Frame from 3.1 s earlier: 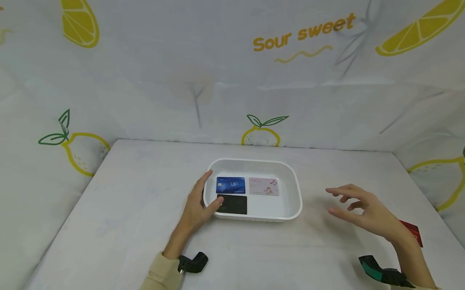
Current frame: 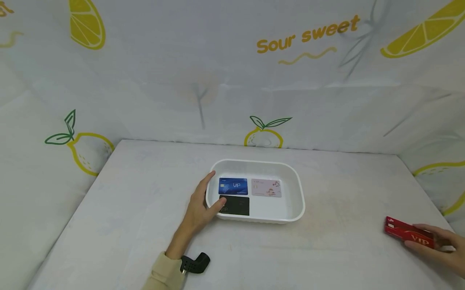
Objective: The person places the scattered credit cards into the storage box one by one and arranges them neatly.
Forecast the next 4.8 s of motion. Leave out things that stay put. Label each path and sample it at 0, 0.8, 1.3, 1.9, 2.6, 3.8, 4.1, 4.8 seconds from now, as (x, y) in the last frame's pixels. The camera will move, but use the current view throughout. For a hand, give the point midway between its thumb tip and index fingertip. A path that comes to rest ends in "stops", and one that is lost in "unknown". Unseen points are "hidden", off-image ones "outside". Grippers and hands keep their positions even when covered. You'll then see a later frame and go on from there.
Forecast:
red VIP card: (409, 233) (397, 222) (375, 213) (346, 204) (312, 197) (268, 203) (267, 206) (267, 207)
right hand: (422, 237) (407, 224) (383, 217) (355, 207) (320, 201) (276, 204) (275, 206) (276, 208)

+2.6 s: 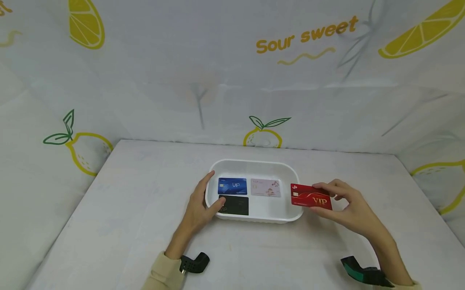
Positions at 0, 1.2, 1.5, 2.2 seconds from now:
red VIP card: (311, 197) (269, 203) (268, 205) (268, 207)
right hand: (319, 201) (275, 204) (274, 206) (275, 208)

